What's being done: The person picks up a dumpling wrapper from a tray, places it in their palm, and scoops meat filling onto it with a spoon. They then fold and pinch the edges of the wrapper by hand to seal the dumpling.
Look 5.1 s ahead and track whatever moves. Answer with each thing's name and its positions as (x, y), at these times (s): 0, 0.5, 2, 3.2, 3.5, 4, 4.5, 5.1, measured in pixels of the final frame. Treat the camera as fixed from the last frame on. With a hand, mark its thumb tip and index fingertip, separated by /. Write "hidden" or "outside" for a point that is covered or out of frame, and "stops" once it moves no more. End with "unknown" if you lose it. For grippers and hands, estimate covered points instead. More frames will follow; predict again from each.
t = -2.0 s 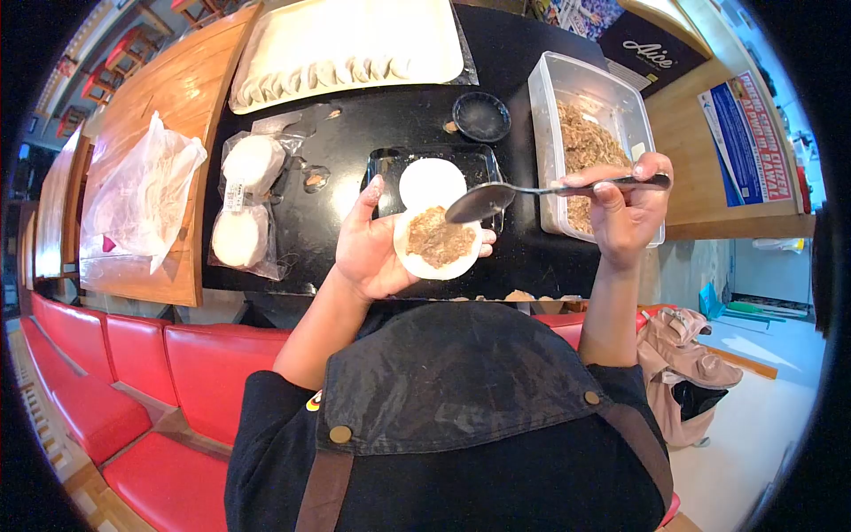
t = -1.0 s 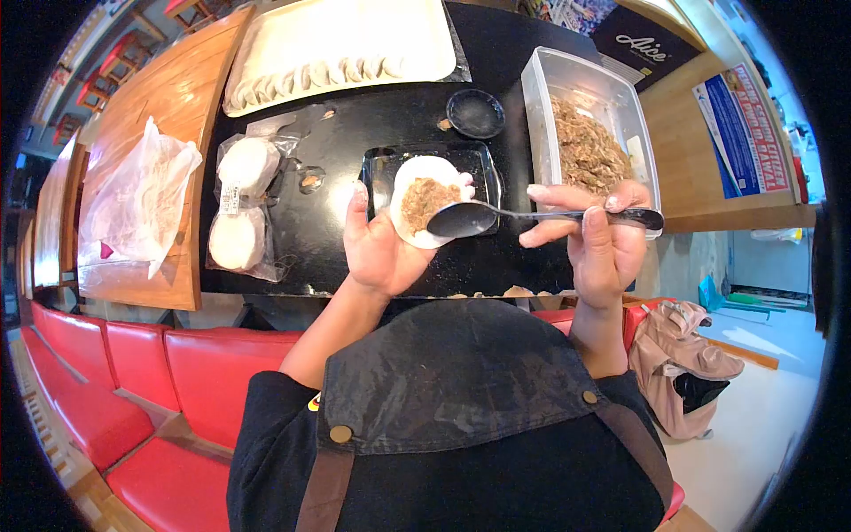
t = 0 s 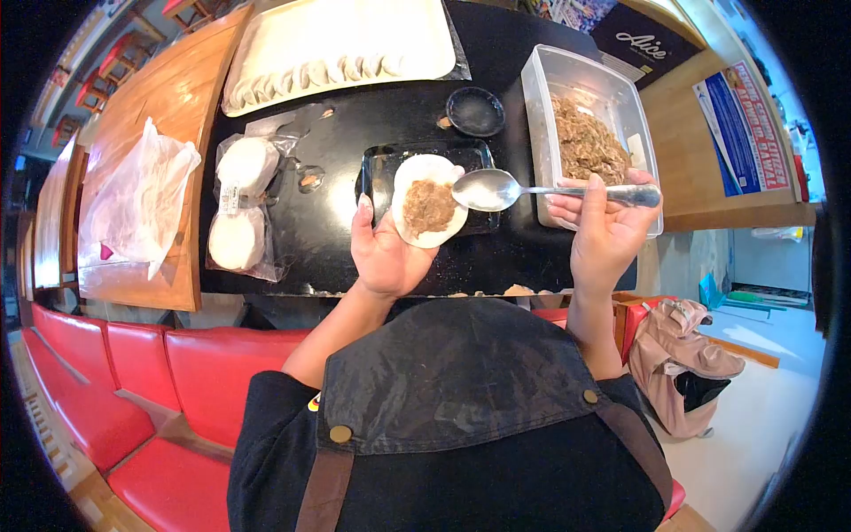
metal spoon: (552, 192) (536, 195) (521, 186) (519, 210) (500, 212) (545, 157) (534, 113) (525, 154)
dumpling wrapper with meat filling: (428, 209) (416, 204) (402, 200) (391, 195) (389, 191) (402, 203) (410, 219) (414, 221)
left hand: (350, 193)/(434, 164) (340, 192)/(418, 160) (320, 201)/(396, 154) (304, 201)/(392, 146) (300, 208)/(382, 140) (334, 190)/(400, 164) (342, 189)/(413, 178) (337, 189)/(419, 181)
right hand: (594, 175)/(621, 165) (584, 184)/(610, 173) (578, 185)/(590, 181) (560, 199)/(589, 193) (547, 199)/(567, 195) (573, 157)/(592, 148) (563, 113)/(577, 107) (567, 134)/(588, 122)

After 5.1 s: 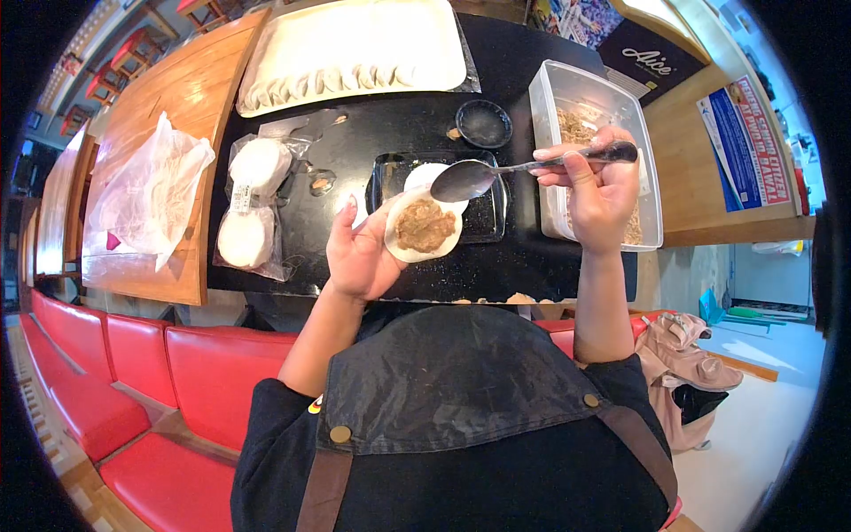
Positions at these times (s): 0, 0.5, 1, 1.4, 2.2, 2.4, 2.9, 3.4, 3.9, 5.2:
metal spoon: (532, 165) (526, 123) (530, 158) (535, 168) (542, 148) (525, 171) (522, 194) (534, 130) (536, 118) (538, 115)
dumpling wrapper with meat filling: (423, 226) (405, 206) (413, 212) (408, 208) (391, 197) (394, 195) (401, 197) (409, 198) (416, 211) (436, 241)
left hand: (351, 192)/(429, 188) (333, 197)/(396, 171) (346, 201)/(406, 174) (336, 203)/(400, 170) (324, 199)/(376, 157) (327, 198)/(380, 154) unknown
right hand: (571, 146)/(592, 136) (540, 116)/(547, 109) (573, 143)/(594, 135) (577, 150)/(596, 142) (580, 136)/(598, 133) (565, 155)/(585, 149) (561, 176)/(582, 171) (551, 129)/(561, 120) (562, 112)/(568, 101) (557, 97)/(565, 89)

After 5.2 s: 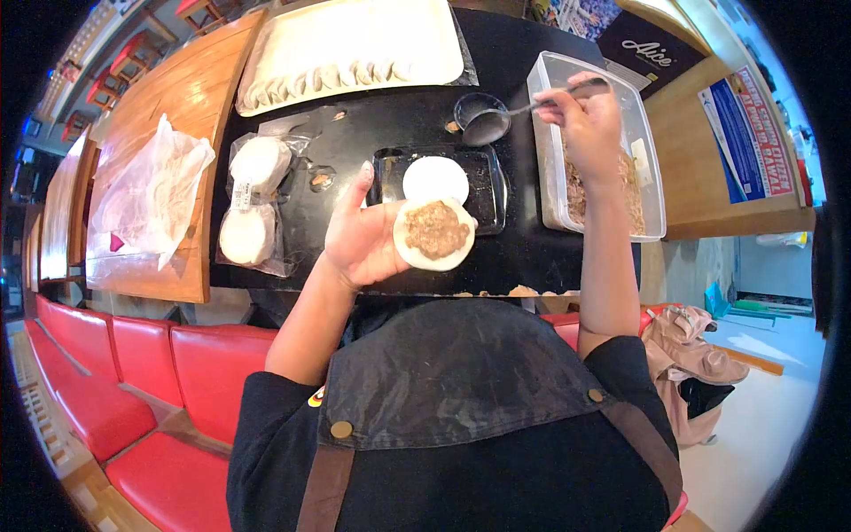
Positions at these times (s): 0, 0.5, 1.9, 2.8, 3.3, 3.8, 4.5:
metal spoon: (535, 105) (529, 111) (495, 176) (539, 159) (604, 212) (592, 229) (592, 229)
dumpling wrapper with meat filling: (435, 233) (392, 171) (369, 162) (394, 178) (413, 197) (445, 223) (469, 219)
left hand: (365, 158)/(455, 193) (312, 171)/(396, 141) (277, 204)/(346, 132) (290, 195)/(381, 141) (335, 176)/(410, 160) (346, 175)/(446, 176) (404, 214)/(443, 184)
right hand: (553, 87)/(561, 78) (567, 90)/(590, 81) (539, 156)/(565, 144) (592, 148)/(616, 142) (618, 233)/(618, 232) (479, 284)/(496, 210) (457, 248)/(459, 208)

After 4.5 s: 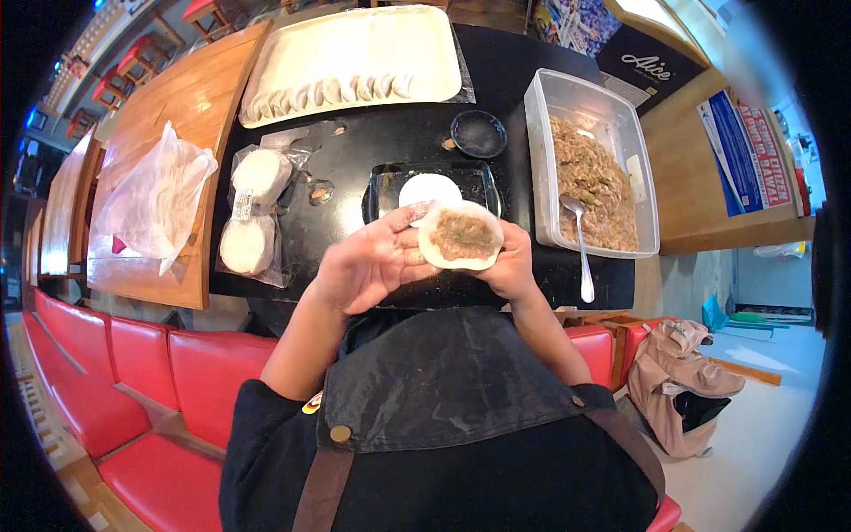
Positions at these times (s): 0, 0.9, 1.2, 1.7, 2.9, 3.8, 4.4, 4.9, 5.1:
dumpling wrapper with meat filling: (460, 237) (457, 228) (452, 218) (456, 219) (456, 223) (450, 236) (440, 228) (450, 229) (452, 233)
left hand: (397, 232)/(436, 202) (442, 248)/(437, 207) (436, 235)/(433, 202) (428, 226)/(423, 191) (431, 228)/(410, 187) (430, 232)/(441, 220) (428, 226)/(429, 214) (444, 245)/(446, 221) (439, 244)/(441, 226)
right hand: (449, 264)/(451, 226) (449, 253)/(457, 207) (455, 236)/(459, 199) (457, 225)/(462, 202) (454, 233)/(459, 207) (453, 228)/(457, 222) (441, 232)/(443, 221) (445, 225)/(455, 204) (443, 229)/(460, 203)

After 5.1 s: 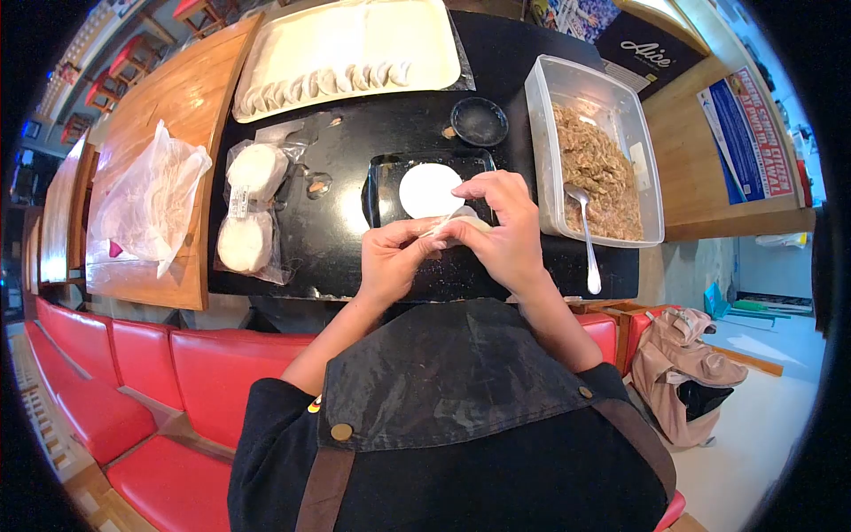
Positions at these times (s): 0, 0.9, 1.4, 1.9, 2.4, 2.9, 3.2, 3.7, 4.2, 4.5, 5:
dumpling wrapper with meat filling: (455, 225) (452, 219) (445, 226) (444, 234) (441, 225) (445, 229) (441, 227) (439, 230) (445, 232) (439, 238) (446, 245)
left hand: (441, 236)/(443, 218) (430, 222)/(431, 207) (437, 229)/(441, 212) (439, 236)/(449, 226) (409, 210)/(426, 205) (426, 229)/(435, 207) (428, 229)/(437, 211) (436, 226)/(442, 213) (441, 242)/(441, 218) (439, 243)/(432, 213) (441, 238)/(466, 223)
right hand: (446, 221)/(463, 194) (454, 234)/(465, 226) (448, 230)/(460, 216) (448, 232)/(460, 209) (457, 235)/(469, 208) (460, 236)/(468, 220) (460, 234)/(462, 224) (450, 239)/(460, 230) (455, 235)/(456, 211) (464, 236)/(464, 227) (469, 230)/(472, 187)

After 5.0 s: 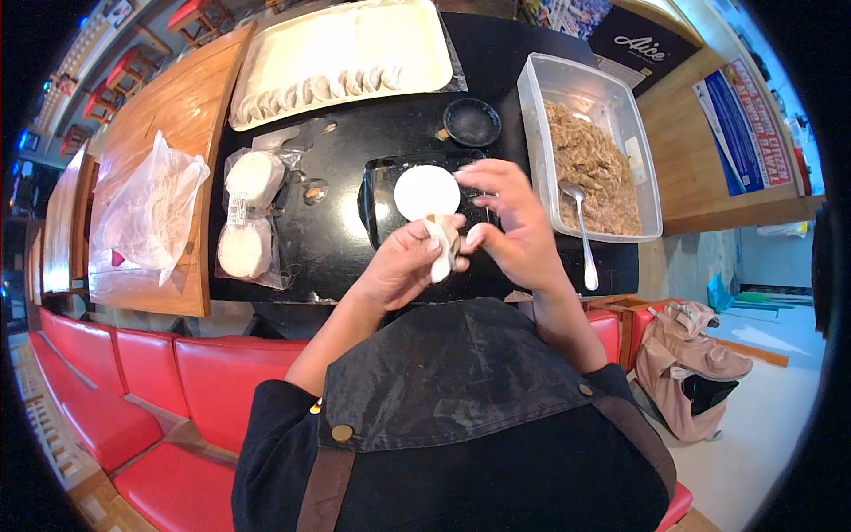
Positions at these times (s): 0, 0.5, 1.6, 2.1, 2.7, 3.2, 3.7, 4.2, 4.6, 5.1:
dumpling wrapper with meat filling: (440, 246) (437, 231) (448, 250) (451, 235) (440, 238) (444, 230) (428, 228) (435, 219) (430, 226) (422, 225)
left hand: (434, 239)/(459, 223) (445, 239)/(442, 201) (455, 252)/(456, 230) (451, 238)/(448, 210) (447, 241)/(449, 213) (445, 233)/(440, 200) (429, 226)/(422, 193) (430, 224)/(429, 198) (444, 239)/(431, 202) (434, 225)/(425, 205)
right hand: (461, 230)/(463, 188) (443, 231)/(448, 214) (439, 242)/(441, 230) (455, 221)/(457, 209) (438, 233)/(438, 222) (460, 202)/(460, 180) (444, 214)/(449, 206) (482, 191)/(471, 189) (440, 228)/(443, 214) (419, 214)/(431, 209)

